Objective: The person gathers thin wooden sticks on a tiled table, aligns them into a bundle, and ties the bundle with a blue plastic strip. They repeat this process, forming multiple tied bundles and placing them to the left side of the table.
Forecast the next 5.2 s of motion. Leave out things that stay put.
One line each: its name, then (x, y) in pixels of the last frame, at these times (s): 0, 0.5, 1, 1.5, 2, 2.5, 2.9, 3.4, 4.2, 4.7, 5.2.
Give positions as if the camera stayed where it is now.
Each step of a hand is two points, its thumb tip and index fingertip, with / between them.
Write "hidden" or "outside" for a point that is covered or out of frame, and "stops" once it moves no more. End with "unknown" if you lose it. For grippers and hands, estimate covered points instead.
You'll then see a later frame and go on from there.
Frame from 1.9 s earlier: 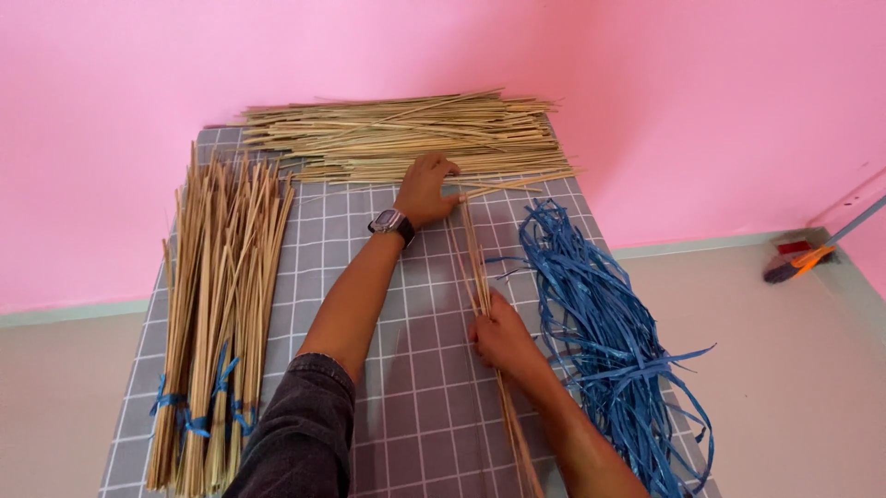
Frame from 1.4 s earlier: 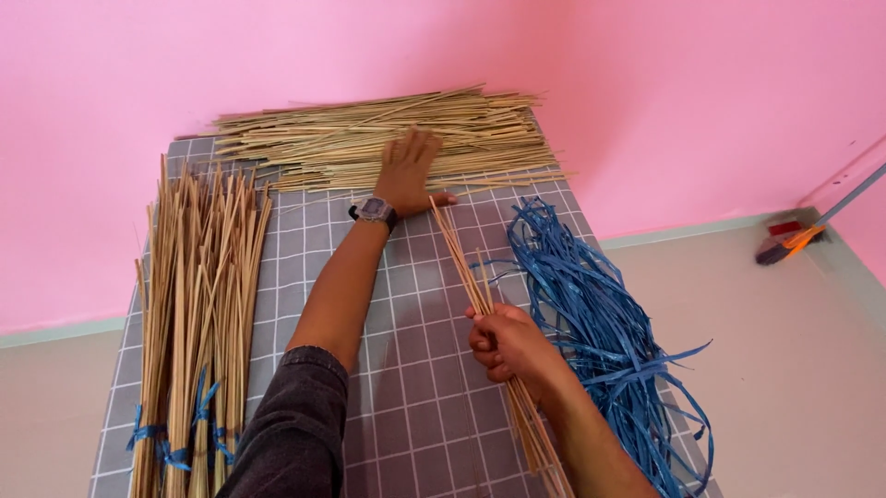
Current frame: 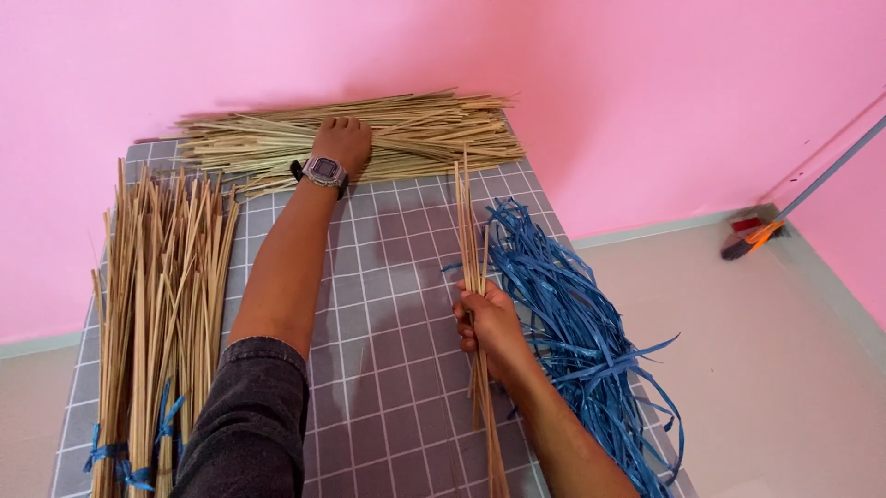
bundle of thin wooden sticks: (478, 321) (477, 318) (477, 314) (483, 310) (503, 315) (542, 303) (603, 317) (421, 293) (479, 253) (553, 298) (556, 297)
handful of thin wooden sticks: (349, 136) (345, 122) (353, 60) (333, 28) (282, 179) (316, 223) (237, 291) (413, 258) hidden hidden hidden
left hand: (362, 139)/(360, 136) (353, 131)/(357, 125) (346, 77)/(358, 68) (368, 31)/outside (283, 168)/(297, 130) (341, 266)/(347, 225) (280, 324)/(287, 291) (419, 318)/(412, 281) (466, 392)/(452, 375) (469, 419)/(447, 402) (416, 410)/(412, 402)
right hand: (463, 296)/(458, 285) (464, 292)/(461, 283) (466, 283)/(457, 273) (474, 276)/(465, 265) (502, 263)/(494, 250) (547, 272)/(536, 252) (591, 308)/(576, 267) (423, 342)/(411, 283) (401, 310)/(422, 302) (494, 277)/(481, 290) (501, 301)/(480, 306)

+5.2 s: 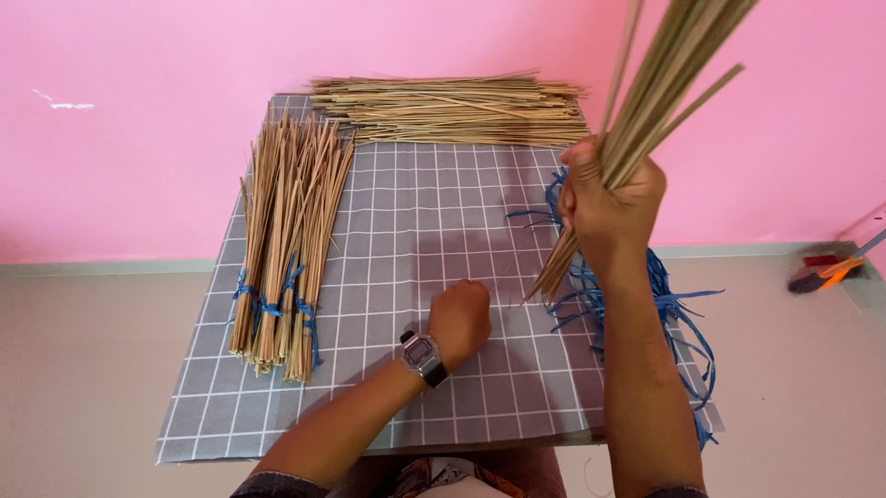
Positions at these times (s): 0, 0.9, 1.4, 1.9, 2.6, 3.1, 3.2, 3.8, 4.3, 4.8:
bundle of thin wooden sticks: (626, 145) (574, 153) (556, 155) (551, 155) (499, 203) (500, 249) (496, 255) (471, 271) (480, 270) (478, 269)
left hand: (477, 315)/(474, 310) (462, 212)/(469, 218) (488, 251)/(487, 228) (529, 289)/(518, 284) (525, 289)/(518, 299) (501, 279)/(491, 292) (464, 251)/(464, 266) (452, 250)/(456, 257) (423, 239)/(424, 245) (404, 241)/(402, 248)
right hand: (585, 140)/(564, 163) (507, 200)/(514, 202) (510, 195)/(504, 198) (480, 206)/(489, 234) (487, 199)/(483, 217) (484, 232)/(482, 240) (481, 236)/(479, 245) (444, 260)/(452, 265) (458, 257)/(459, 259) (458, 263)/(461, 262)

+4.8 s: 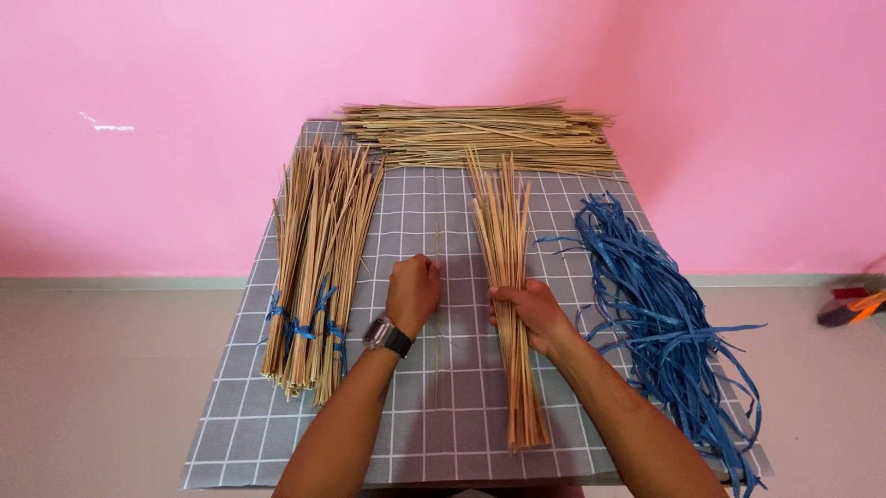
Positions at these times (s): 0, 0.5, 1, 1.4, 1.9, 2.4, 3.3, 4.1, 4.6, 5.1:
left hand: (435, 266)/(432, 273) (418, 309)/(424, 315) (305, 262)/(265, 217) (477, 274)/(475, 286) (470, 281)/(473, 287) (425, 290)/(422, 296) (480, 288)/(476, 292) (417, 271)/(419, 271) (447, 284)/(432, 271) (448, 269)/(445, 262)
right hand: (490, 290)/(492, 290) (490, 288)/(493, 290) (489, 288)/(491, 291) (477, 299)/(478, 299) stops

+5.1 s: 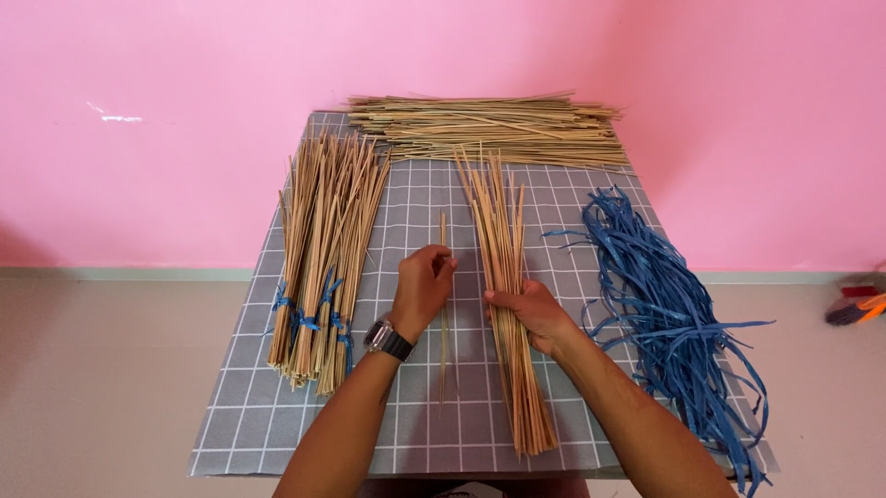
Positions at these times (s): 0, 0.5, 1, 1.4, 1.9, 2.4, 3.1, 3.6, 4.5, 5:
left hand: (453, 261)/(451, 254) (484, 274)/(484, 276) (438, 252)/(440, 254) (435, 262)/(430, 265) (460, 258)/(464, 265) (476, 268)/(476, 271) (427, 270)/(428, 273) (450, 261)/(455, 263) (468, 266)/(472, 269) (433, 274)/(436, 278)

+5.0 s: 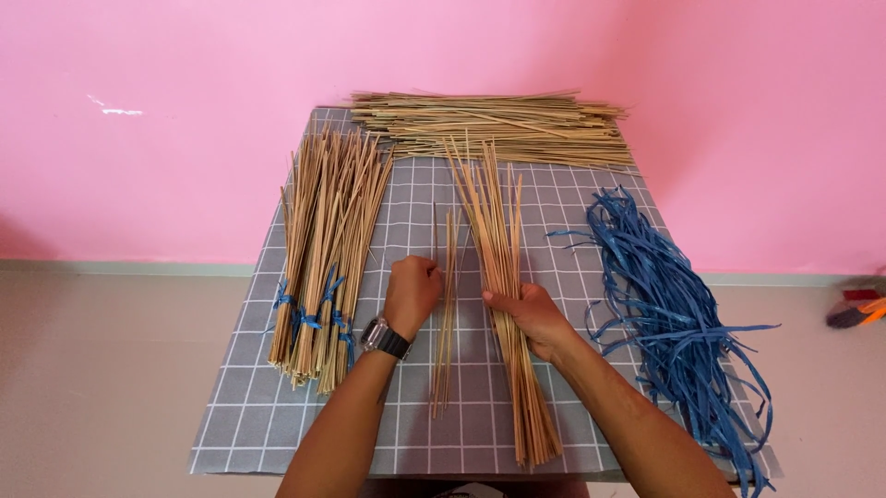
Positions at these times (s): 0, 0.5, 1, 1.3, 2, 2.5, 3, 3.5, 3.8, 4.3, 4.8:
left hand: (436, 272)/(438, 277) (448, 270)/(450, 278) (488, 281)/(483, 285) (474, 274)/(475, 279) (434, 270)/(434, 269) (459, 282)/(451, 286) (485, 275)/(483, 275) (444, 251)/(448, 252) (431, 245)/(434, 245) (459, 257)/(465, 257) (487, 277)/(486, 282)

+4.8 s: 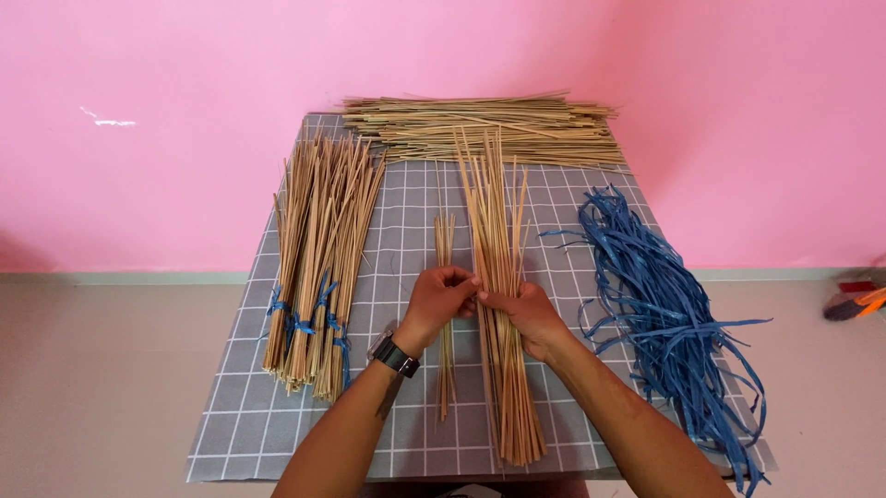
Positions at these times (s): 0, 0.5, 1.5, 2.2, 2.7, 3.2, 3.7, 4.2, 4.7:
left hand: (480, 278)/(480, 283) (483, 281)/(479, 287) (432, 264)/(433, 263) (436, 265)/(439, 267) (483, 279)/(480, 282) (429, 255)/(432, 252) (438, 266)/(440, 249) (448, 278)/(437, 270) (460, 262)/(455, 258)

